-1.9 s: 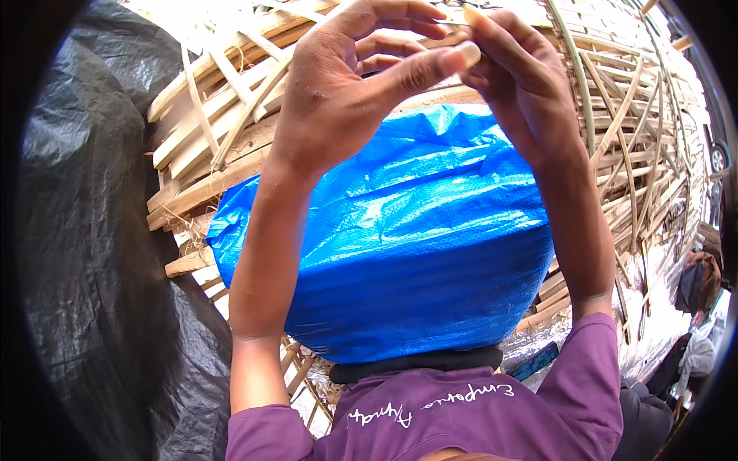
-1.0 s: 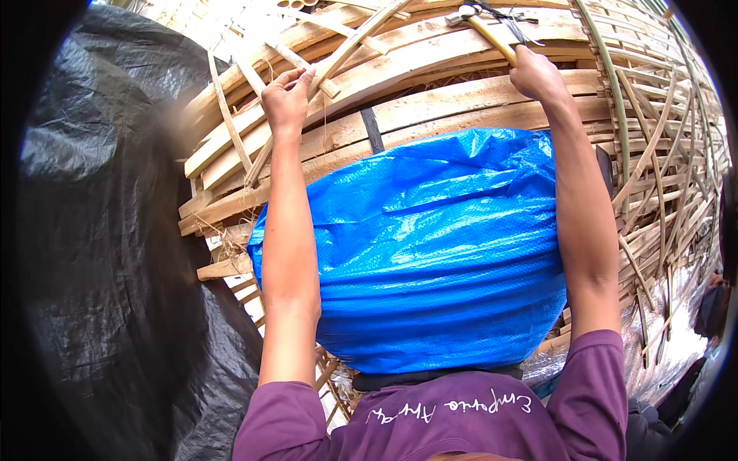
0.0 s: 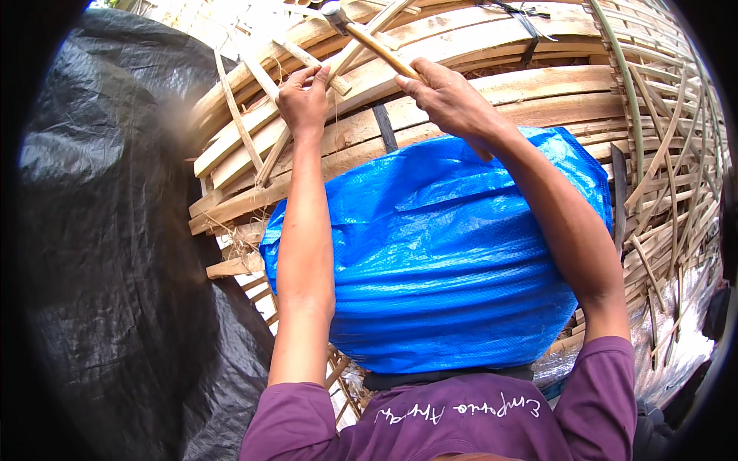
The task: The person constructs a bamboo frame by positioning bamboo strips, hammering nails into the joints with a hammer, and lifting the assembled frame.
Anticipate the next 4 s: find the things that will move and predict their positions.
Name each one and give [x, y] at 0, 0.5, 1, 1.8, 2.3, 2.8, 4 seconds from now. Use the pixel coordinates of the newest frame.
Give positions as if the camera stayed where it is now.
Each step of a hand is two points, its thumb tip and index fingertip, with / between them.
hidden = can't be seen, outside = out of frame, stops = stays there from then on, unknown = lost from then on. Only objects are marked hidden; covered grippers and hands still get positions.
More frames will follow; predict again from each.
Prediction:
wooden-handled hammer: [406, 71] [362, 73] [363, 78] [370, 82] [386, 54] [380, 68] [361, 63]
right hand: [397, 75]/[415, 87] [365, 82]/[385, 88] [367, 85]/[386, 91] [375, 87]/[395, 93] [378, 59]/[393, 67] [375, 74]/[386, 61] [363, 76]/[372, 70]

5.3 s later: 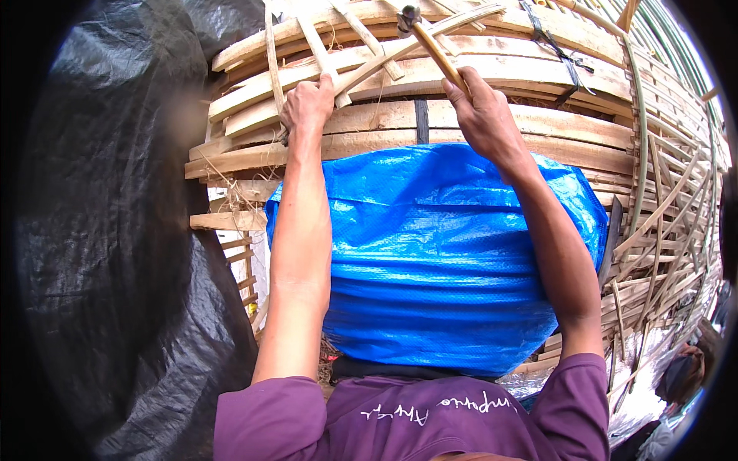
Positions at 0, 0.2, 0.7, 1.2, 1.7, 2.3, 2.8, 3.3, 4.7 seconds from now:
wooden-handled hammer: [454, 78] [454, 74] [444, 73] [455, 68] [470, 65] [475, 65] [466, 73] [469, 55] [492, 70]
bamboo strip frame: [371, 44] [372, 43] [377, 44] [378, 46] [374, 76] [379, 90] [395, 65] [407, 56] [392, 40]
left hand: [328, 73]/[318, 92] [322, 80]/[318, 99] [326, 80]/[326, 96] [330, 76]/[335, 97] [357, 74]/[355, 85] [362, 83]/[358, 92] [352, 78]/[351, 92] [353, 83]/[352, 97] [386, 63]/[394, 52]
right hand: [449, 84]/[455, 78] [448, 80]/[454, 76] [438, 79]/[446, 76] [445, 72]/[453, 70] [460, 74]/[465, 80] [465, 74]/[468, 78] [456, 76]/[465, 74] [457, 58]/[468, 59] [475, 70]/[487, 77]

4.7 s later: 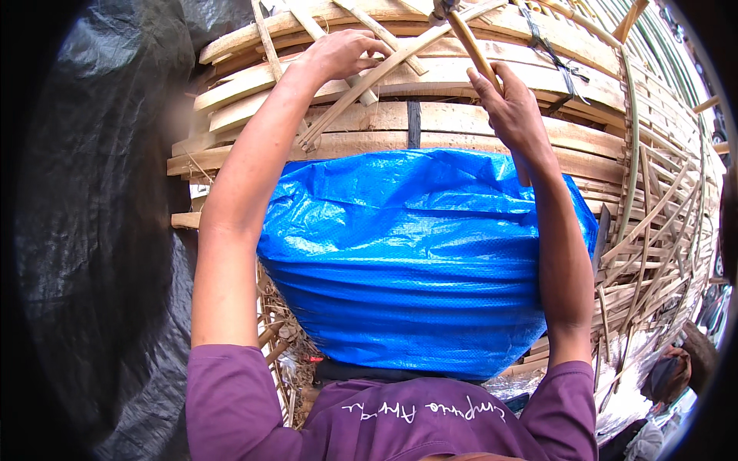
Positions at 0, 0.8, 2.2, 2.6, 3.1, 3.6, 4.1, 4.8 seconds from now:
wooden-handled hammer: [488, 75] [494, 75] [473, 82] [477, 84] [480, 89] [478, 89] [497, 75] [528, 71]
left hand: [378, 61]/[387, 51] [373, 63]/[377, 60] [366, 73]/[374, 67] [366, 73]/[373, 69] [358, 77]/[371, 72] [371, 98]/[360, 82] [372, 89]/[367, 80] [376, 86]/[371, 76]
right hand: [472, 74]/[482, 81] [476, 72]/[485, 82] [462, 84]/[475, 92] [459, 86]/[474, 92] [462, 86]/[477, 101] [470, 94]/[484, 88] [490, 80]/[502, 71] [510, 73]/[527, 65]

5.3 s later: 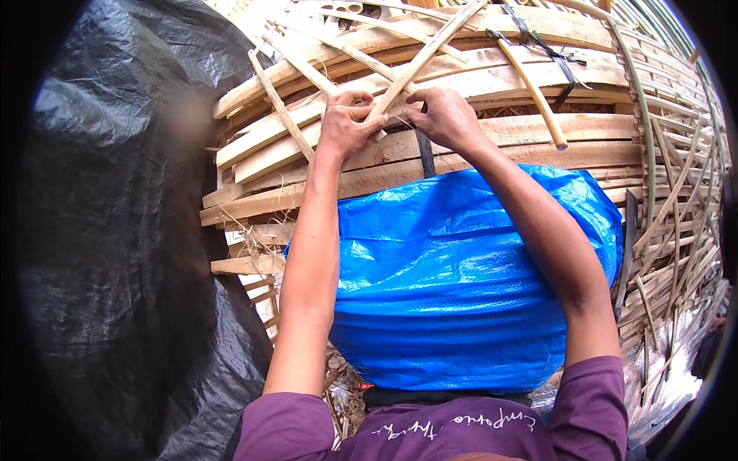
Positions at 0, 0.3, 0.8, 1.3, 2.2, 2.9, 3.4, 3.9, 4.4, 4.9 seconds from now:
left hand: [384, 123]/[378, 111] [386, 126]/[380, 113] [383, 125]/[381, 112] [383, 126]/[381, 113] [386, 122]/[377, 97] [402, 120]/[404, 99] [401, 112]/[400, 97] [400, 108]/[395, 90] [380, 93]/[376, 85] [376, 93]/[372, 90]
right hand: [410, 111]/[413, 101] [400, 113]/[405, 103] [398, 111]/[402, 106] [398, 113]/[401, 109] [413, 117]/[413, 117] [420, 118]/[416, 109] [419, 116]/[411, 107] [415, 110]/[414, 105] [487, 60]/[497, 58] [520, 87]/[526, 79]

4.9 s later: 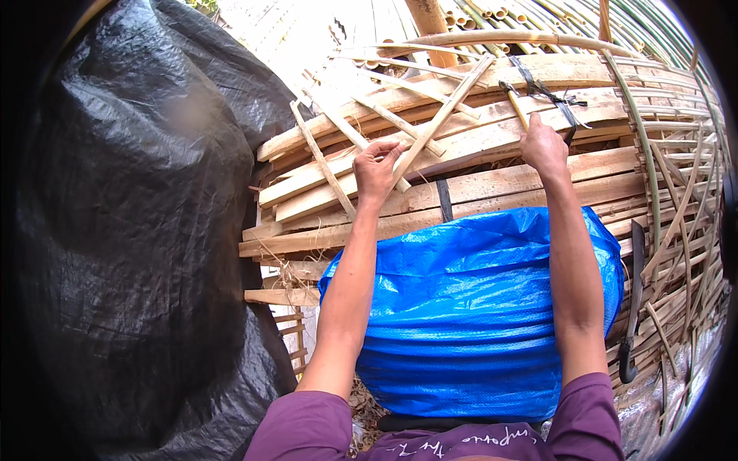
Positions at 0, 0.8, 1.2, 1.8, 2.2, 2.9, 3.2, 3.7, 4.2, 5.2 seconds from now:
left hand: [402, 146]/[398, 144] [404, 146]/[401, 144] [402, 148]/[400, 146] [400, 146]/[399, 144] [405, 133]/[402, 131] [419, 127]/[416, 127] [420, 127]/[415, 126] [422, 128]/[417, 128] [422, 133]/[414, 138] [426, 142]/[416, 130]

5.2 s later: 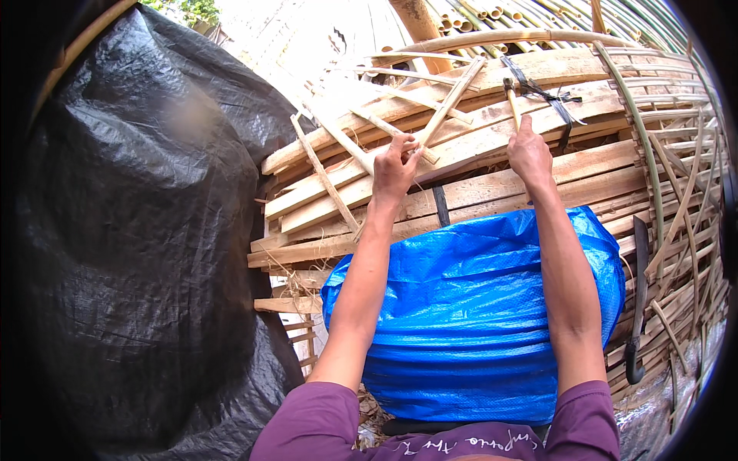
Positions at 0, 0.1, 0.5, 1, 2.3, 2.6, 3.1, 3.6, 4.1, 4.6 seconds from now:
wooden-handled hammer: [520, 129] [520, 129] [521, 129] hidden [470, 148] [463, 158] [457, 158] [454, 163] [467, 157] [486, 149]

